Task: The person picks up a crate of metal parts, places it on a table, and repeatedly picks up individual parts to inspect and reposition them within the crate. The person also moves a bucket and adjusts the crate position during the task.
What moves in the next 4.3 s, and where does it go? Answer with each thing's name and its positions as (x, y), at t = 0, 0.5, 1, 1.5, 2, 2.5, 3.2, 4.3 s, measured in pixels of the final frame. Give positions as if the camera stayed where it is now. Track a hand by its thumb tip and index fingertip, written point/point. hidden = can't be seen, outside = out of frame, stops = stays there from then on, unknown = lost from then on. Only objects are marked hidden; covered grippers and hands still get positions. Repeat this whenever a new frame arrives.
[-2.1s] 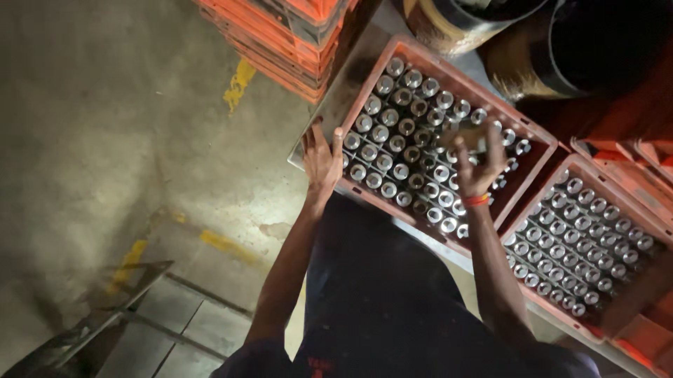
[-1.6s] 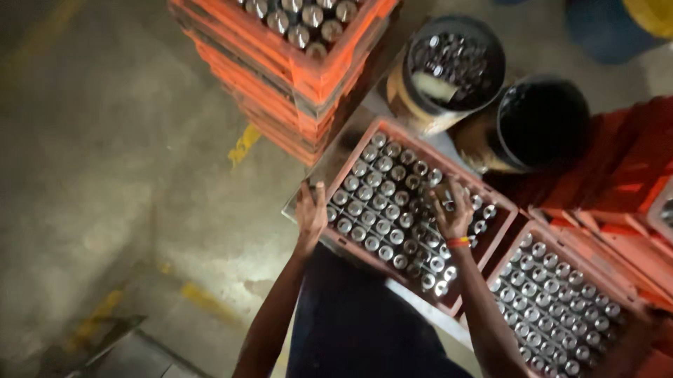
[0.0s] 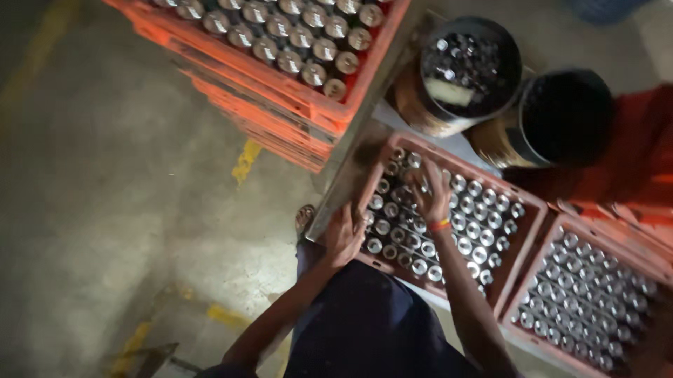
brown wooden block: (421, 178) (417, 194) (420, 209) (426, 225) (421, 241) (416, 245) (376, 241) (442, 147)
left hand: (368, 215)/(351, 201) (360, 213)/(347, 199) (362, 211)/(348, 198) (363, 212)/(353, 198) (366, 212)/(360, 198) (363, 207)/(350, 197) (350, 207)/(351, 203) (353, 209)/(351, 202)
right hand: (421, 177)/(438, 156) (417, 195)/(432, 175) (409, 215)/(429, 197) (411, 229)/(429, 213) (405, 249)/(423, 231) (408, 254)/(424, 240) (382, 242)/(390, 230) (425, 147)/(452, 126)

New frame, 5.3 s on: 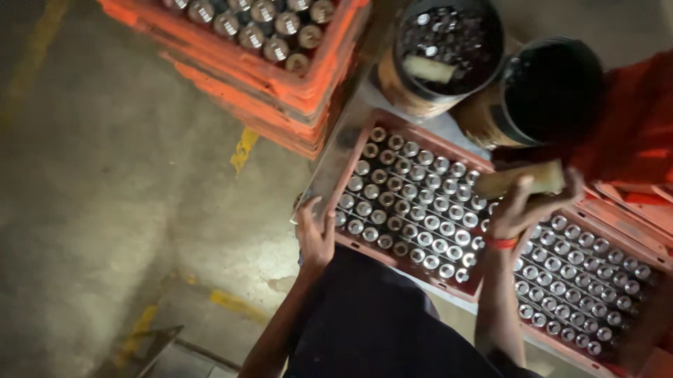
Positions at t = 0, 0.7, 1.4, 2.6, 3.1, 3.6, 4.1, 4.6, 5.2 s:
brown wooden block: (519, 181) (532, 113) stops
shiny metal cylinder: (370, 150) (370, 150) (370, 150) hidden (373, 147) (373, 187) (372, 149) stops
shiny metal cylinder: (387, 158) (387, 158) (387, 158) hidden (389, 157) (413, 196) (388, 158) stops
shiny metal cylinder: (379, 175) (379, 175) (379, 175) (379, 175) (379, 175) (379, 175) (379, 175) (381, 175) (424, 192)
left hand: (332, 211)/(318, 196) (355, 292)/(339, 284) (379, 218)/(367, 205) (375, 159)/(389, 136) (374, 145)/(373, 130) (376, 172)/(368, 154) (366, 184)/(373, 167) (362, 166)/(363, 149) (367, 164)/(367, 161)
right hand: (516, 170)/(564, 162) (493, 164)/(494, 157) (430, 226)/(432, 214) (397, 159)/(398, 140) (386, 154)/(386, 146) (435, 178)/(423, 172) (394, 182)/(394, 172) (378, 180)/(379, 170) (438, 182)/(430, 174)

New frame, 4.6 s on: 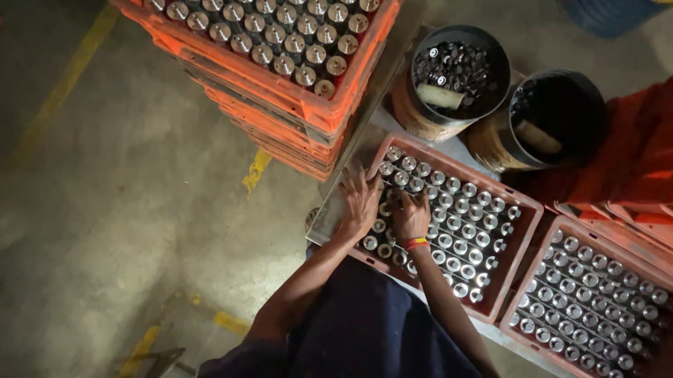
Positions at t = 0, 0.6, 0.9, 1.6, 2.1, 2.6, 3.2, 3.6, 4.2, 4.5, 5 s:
shiny metal cylinder: (394, 194) (436, 211) (396, 197) stops
shiny metal cylinder: (386, 209) (386, 209) (386, 209) (386, 209) (388, 210) (393, 225) (386, 210) stops
shiny metal cylinder: (379, 226) (379, 226) (379, 226) (379, 226) (379, 226) (379, 226) (379, 226) (418, 237) (383, 229) stops
shiny metal cylinder: (370, 243) (370, 243) (370, 243) (370, 243) (370, 243) (370, 243) (370, 243) (370, 243) (370, 243) (372, 244) (408, 253)
left hand: (375, 186)/(376, 170) (382, 183)/(380, 180) (374, 209)/(384, 189) (386, 203)/(389, 179) (377, 204)/(372, 187) (376, 223)/(376, 201) (364, 219)/(366, 211) (370, 207)/(365, 208) (358, 237)/(373, 223) (359, 242)/(366, 235) (369, 234)/(367, 228)
right hand: (390, 200)/(392, 190) (450, 202)/(441, 195) (395, 210)/(399, 197) (390, 218)/(393, 206) (390, 216)/(393, 208) (389, 231)/(396, 216) (373, 240)/(374, 227) (437, 233)/(429, 222) (388, 246)/(390, 235) (371, 254)/(376, 240) (440, 248)/(426, 235)

